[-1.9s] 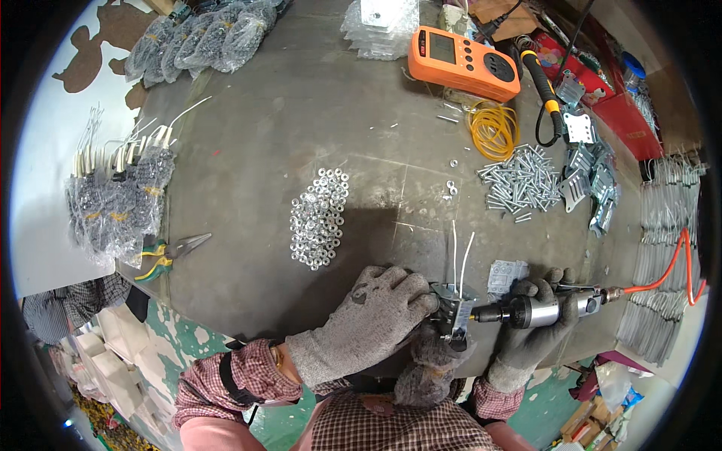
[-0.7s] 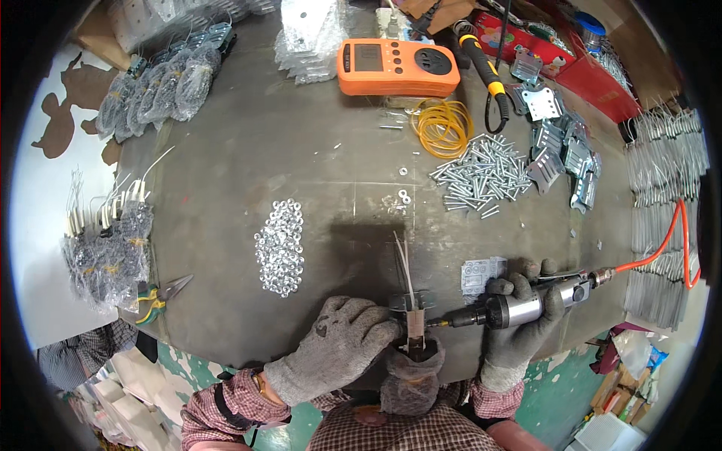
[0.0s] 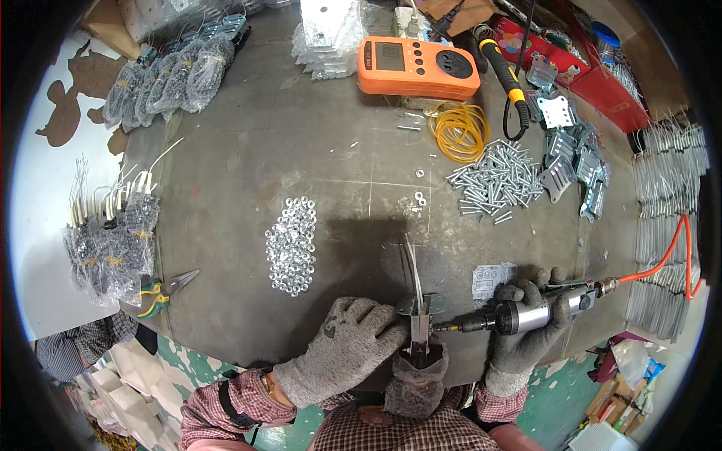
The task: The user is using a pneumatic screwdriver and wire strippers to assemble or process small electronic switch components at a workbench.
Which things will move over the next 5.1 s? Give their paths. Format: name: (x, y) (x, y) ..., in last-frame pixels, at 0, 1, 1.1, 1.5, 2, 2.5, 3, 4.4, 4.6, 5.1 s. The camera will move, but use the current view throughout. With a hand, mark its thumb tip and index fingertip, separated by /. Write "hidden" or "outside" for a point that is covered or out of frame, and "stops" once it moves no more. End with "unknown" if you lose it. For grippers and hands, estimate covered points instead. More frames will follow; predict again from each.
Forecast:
silver pneumatic screwdriver: (528, 315) (517, 304) (520, 303) (521, 308) (599, 251) (621, 296) stops
green and yellow pliers: (162, 292) (162, 292) (162, 292) (162, 292) (162, 292) (166, 296) (567, 316) (468, 365) (525, 328) (553, 396)
bubble-wrapped switch component with white wires: (419, 359) (420, 346) (418, 342) (417, 341) (411, 340) (369, 335) (377, 330) (402, 343) (404, 340) (397, 343)
left hand: (386, 346)/(398, 327) (439, 371)/(392, 313) (437, 363)/(393, 306) (430, 359)/(400, 318) (404, 337)/(403, 283) (189, 305)/(170, 282) (373, 334)/(357, 276) (404, 358)/(391, 325) (403, 357)/(391, 324) (398, 357)/(385, 323)
right hand: (564, 299)/(562, 272) (555, 292)/(550, 259) (558, 293)/(552, 259) (555, 295)/(546, 272) (620, 258)/(623, 244) (551, 308)/(580, 275) (525, 310)/(548, 282) (479, 358)/(493, 321) (491, 347)/(509, 293) (489, 387)/(539, 363)

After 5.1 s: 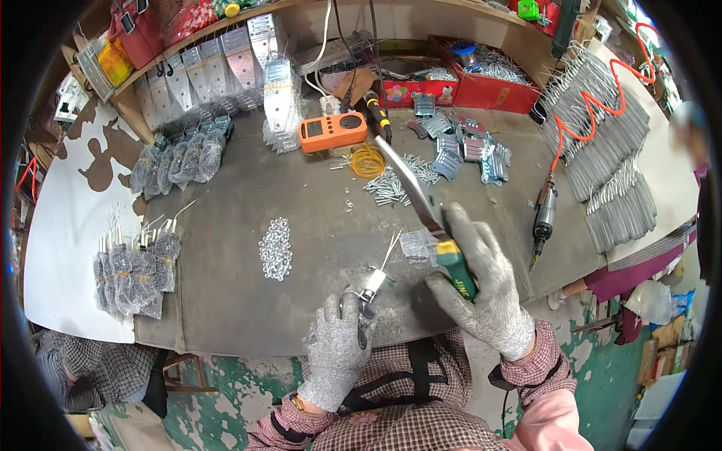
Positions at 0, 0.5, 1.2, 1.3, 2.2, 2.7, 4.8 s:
green and yellow pliers: (442, 239) (409, 276) (449, 259) (494, 214) (518, 194) stops
right hand: (428, 294)/(422, 228) (437, 303)/(412, 257) (451, 281)/(443, 235) (480, 243)/(488, 202) (456, 206)/(457, 183) (461, 202)/(461, 186) (411, 277)/(402, 262)

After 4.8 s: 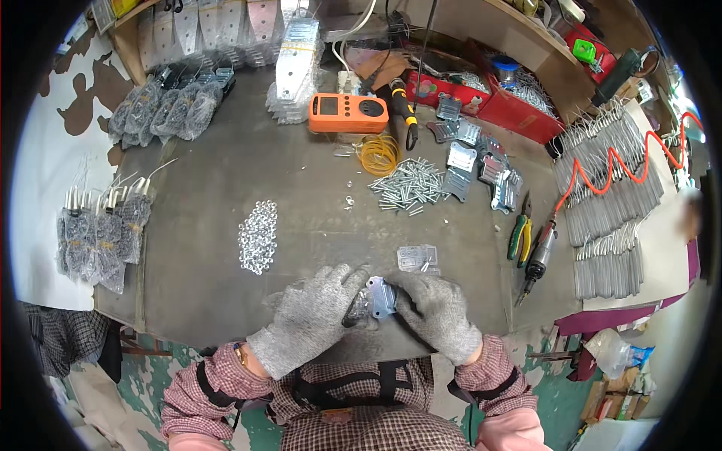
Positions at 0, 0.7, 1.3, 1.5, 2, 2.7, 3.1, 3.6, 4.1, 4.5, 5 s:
bubble-wrapped switch component with white wires: (359, 302) (367, 296) (370, 296) (371, 297) (374, 295) (372, 294) (374, 297) (377, 301) (381, 294) (383, 332) (411, 299)
metal mounting plate: (381, 298) (399, 285) (394, 289) (385, 292) (398, 286) (410, 267) (409, 272) (396, 288) hidden hidden hidden
metal mounting plate: (456, 185) (456, 185) (456, 185) (456, 185) (456, 185) (456, 185) (456, 185) (456, 185) (456, 185) (456, 185) (439, 211)
left hand: (366, 327)/(367, 268) (384, 318)/(378, 264) (390, 312)/(377, 266) (388, 312)/(376, 265) (390, 313)/(384, 261) (388, 314)/(385, 260) (388, 315)/(390, 257) (390, 319)/(391, 269) (391, 313)/(397, 262) (394, 311)/(388, 288) (462, 172)/(463, 162)
right hand: (400, 296)/(394, 279) (413, 221)/(405, 209) (402, 270)/(393, 256) (394, 272)/(384, 251) (410, 266)/(405, 231) (420, 217)/(411, 204) (426, 242)/(425, 228) (413, 298)/(406, 284) (402, 315)/(387, 297) (379, 351)/(405, 282) (402, 319)/(427, 274)

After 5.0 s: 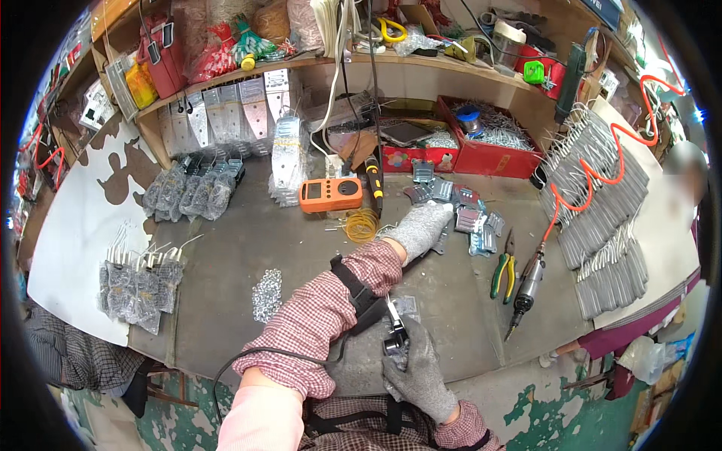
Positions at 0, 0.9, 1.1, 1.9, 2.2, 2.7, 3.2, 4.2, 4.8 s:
silver pneumatic screwdriver: (529, 285) (529, 285) (529, 285) (529, 285) (526, 277) (517, 299) (441, 316) stops
bubble-wrapped switch component with white wires: (396, 342) (382, 355) (374, 364) (354, 356) (361, 358) stops
metal mounting plate: (407, 266) (353, 328) stops
left hand: (442, 227)/(443, 218) (341, 335)/(340, 306) (344, 329)/(348, 307) (358, 381)/(349, 334) (360, 390)/(348, 338) (361, 392)/(351, 341) (360, 394)/(350, 343) (284, 310)/(279, 297) (343, 353)/(343, 332)
right hand: (390, 359)/(407, 319) (388, 356)/(381, 322) (376, 367)/(371, 332) (355, 362)/(364, 320) (517, 287)/(530, 277) (548, 290)/(529, 268) (468, 296)/(463, 286) (464, 296)/(458, 283) (463, 296)/(457, 283)

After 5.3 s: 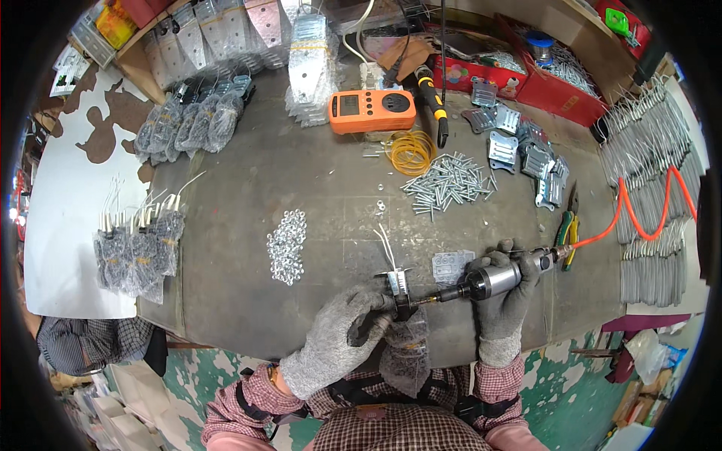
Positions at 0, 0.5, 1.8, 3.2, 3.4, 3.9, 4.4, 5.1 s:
left hand: (383, 320)/(385, 304) (381, 316)/(386, 300) (374, 323)/(382, 311) (369, 336)/(389, 312) (383, 329)/(395, 308) (391, 320)/(395, 265) (389, 321)/(398, 265) (389, 320)/(413, 300)

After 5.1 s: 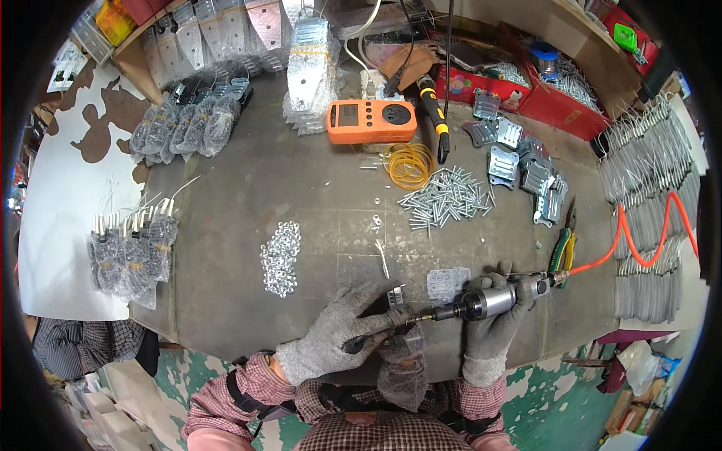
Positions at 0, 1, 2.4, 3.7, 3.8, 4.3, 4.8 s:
silver pneumatic screwdriver: (496, 300) (494, 306) (489, 298) (483, 297) (479, 296) (484, 306) (589, 270)
bubble-wrapped switch component with white wires: (402, 343) (393, 346) (402, 347) (394, 341) (392, 334) (373, 335) (379, 328)
metal mounting plate: hidden (382, 317) (392, 320) (384, 313) (381, 304) (371, 298) (400, 307)
left hand: (383, 333)/(407, 314) (395, 391)/(394, 325) (376, 347)/(381, 325) (406, 381)/(376, 327) (417, 371)/(368, 315) (389, 350)/(360, 315) (378, 349)/(371, 290)
right hand: (527, 281)/(517, 263) (527, 298)/(527, 269) (527, 279)/(521, 260) (517, 276)/(509, 252) (514, 274)/(506, 251) (500, 281)/(490, 266) (580, 261)/(589, 258)

